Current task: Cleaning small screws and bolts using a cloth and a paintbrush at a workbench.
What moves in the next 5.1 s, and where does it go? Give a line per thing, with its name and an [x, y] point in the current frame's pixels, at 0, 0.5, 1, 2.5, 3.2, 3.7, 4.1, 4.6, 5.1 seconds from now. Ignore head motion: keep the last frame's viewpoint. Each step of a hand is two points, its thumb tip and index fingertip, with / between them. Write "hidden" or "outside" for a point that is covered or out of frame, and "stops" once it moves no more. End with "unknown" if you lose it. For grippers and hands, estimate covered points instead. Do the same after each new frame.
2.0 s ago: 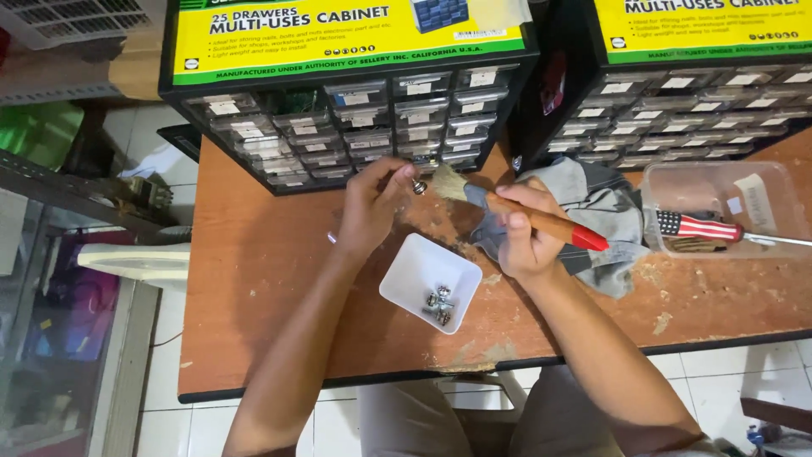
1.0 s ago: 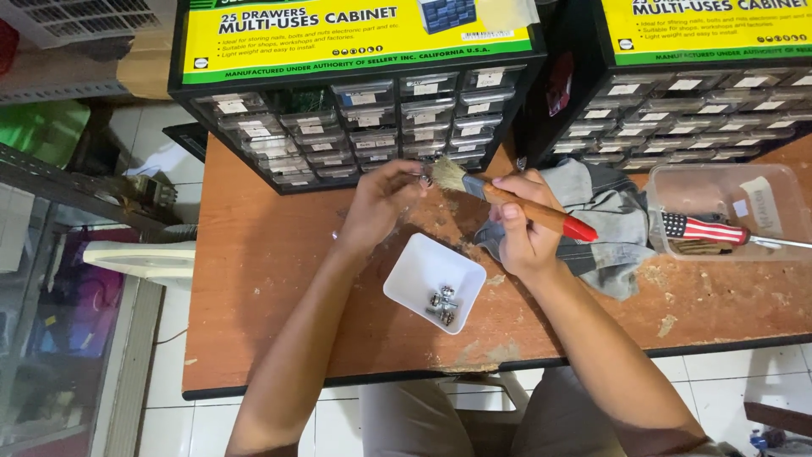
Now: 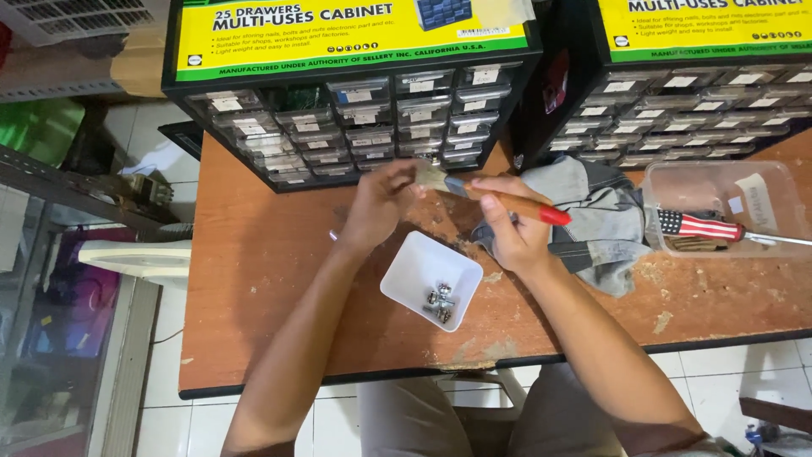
wooden paintbrush with red tip: [492, 197] [505, 190] [509, 207] [507, 195] [507, 181] [519, 171] [512, 169] [518, 163] [522, 163]
left hand: [427, 189]/[427, 162] [431, 186]/[427, 162] [431, 182]/[424, 162] [431, 195]/[421, 168] [430, 188]/[419, 166] [427, 189]/[421, 168] [426, 190]/[423, 170] [431, 192]/[425, 173] [434, 197]/[427, 179]
right hand: [484, 196]/[471, 182] [497, 187]/[481, 178] [498, 192]/[486, 197] [491, 191]/[488, 185] [493, 175]/[492, 168] [520, 160]/[509, 160] [514, 154]/[508, 156] [508, 153]/[504, 157] [517, 149]/[511, 156]

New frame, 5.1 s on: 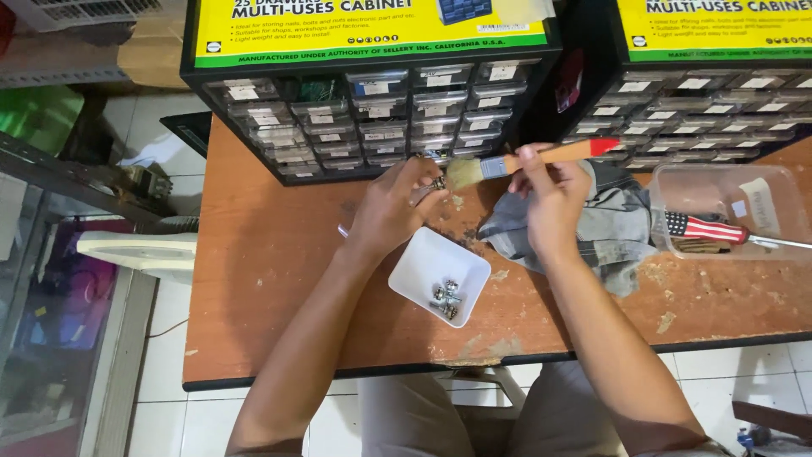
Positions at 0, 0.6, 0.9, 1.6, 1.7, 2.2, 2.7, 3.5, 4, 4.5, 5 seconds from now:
wooden paintbrush with red tip: [532, 160] [527, 160] [527, 160] [527, 161] [527, 167] [536, 163] [525, 173] [525, 174] [525, 173] [525, 185] [525, 188]
small shiny metal bolt: [436, 183] [434, 187] [434, 185] [433, 183] [432, 182] [431, 181] [429, 178] [425, 169] [426, 165] [430, 168] [428, 174]
left hand: [443, 193]/[436, 174] [439, 195]/[435, 174] [436, 195]/[436, 173] [435, 196]/[433, 172] [435, 194]/[432, 171] [439, 191]/[430, 170] [431, 190]/[427, 167] [433, 183]/[426, 161] [425, 179]/[426, 156] [429, 180]/[428, 159] [435, 186]/[426, 161]
right hand: [528, 146]/[521, 153] [531, 144]/[521, 153] [524, 146]/[517, 152] [527, 147]/[515, 154] [531, 146]/[517, 153] [544, 144]/[520, 153] [515, 162]/[508, 166] [523, 163]/[511, 159] [517, 172]/[503, 164] [518, 178]/[502, 175] [523, 176]/[505, 177]

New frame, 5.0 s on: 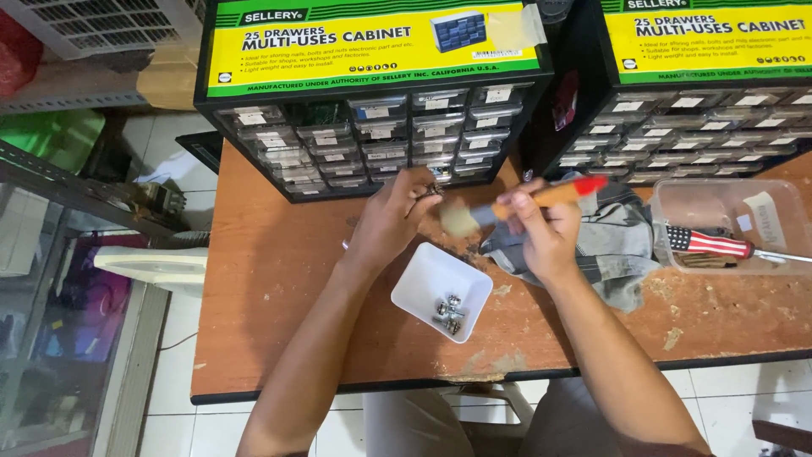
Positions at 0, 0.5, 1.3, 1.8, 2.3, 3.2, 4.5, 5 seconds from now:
wooden paintbrush with red tip: [524, 204] [537, 187] [536, 193] [537, 189] [526, 197] [540, 191] [523, 192] [517, 187]
small shiny metal bolt: [430, 190] [434, 189] [438, 192] [442, 192] [445, 202] [441, 192] [436, 188] [425, 183]
left hand: [436, 202]/[428, 178] [437, 201]/[429, 182] [445, 202]/[431, 188] [442, 199]/[444, 188] [446, 204]/[439, 197] [438, 198]/[432, 190] [432, 190]/[433, 183] [425, 188]/[428, 181]
right hand: [521, 192]/[504, 194] [539, 180]/[513, 188] [539, 184]/[515, 188] [541, 178]/[516, 183] [526, 183]/[508, 186] [549, 176]/[529, 180] [509, 186]/[504, 182] [504, 185]/[505, 172]

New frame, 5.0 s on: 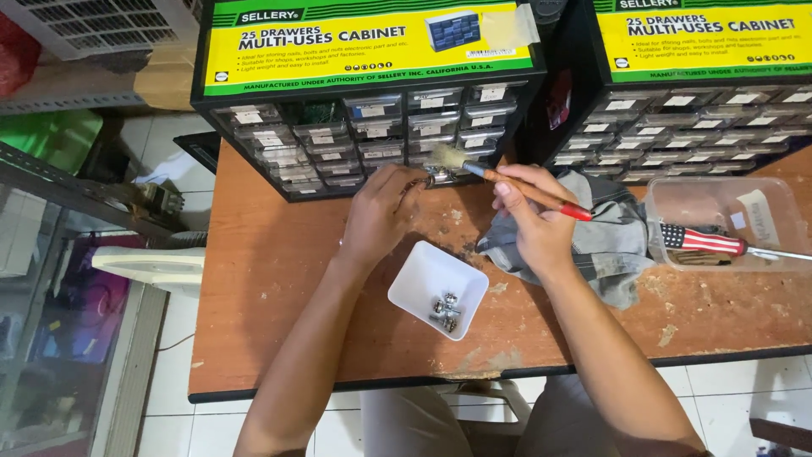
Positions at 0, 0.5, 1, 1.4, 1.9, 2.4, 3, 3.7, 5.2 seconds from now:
left hand: [422, 186]/[425, 178] [423, 181]/[425, 173] [425, 186]/[419, 168] [428, 191]/[424, 172] [423, 185]/[426, 164] [419, 180]/[421, 159] [418, 181]/[420, 164] stops
right hand: [500, 182]/[501, 169] [495, 187]/[497, 174] [510, 188]/[512, 177] [517, 189]/[515, 174] [493, 194]/[494, 184] [506, 186]/[499, 183] [504, 186]/[495, 184] [512, 181]/[504, 172] [520, 177]/[506, 167]

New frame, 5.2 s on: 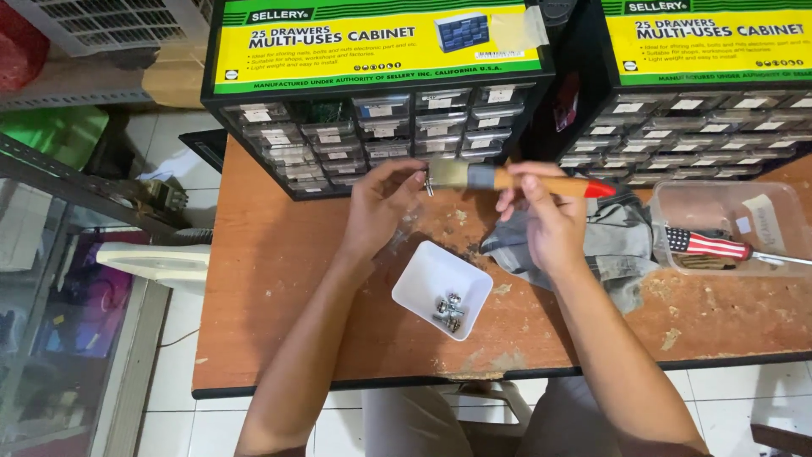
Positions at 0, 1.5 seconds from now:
wooden paintbrush with red tip: [521, 182] [519, 201]
right hand: [526, 179]/[512, 169] [531, 183]/[513, 192]

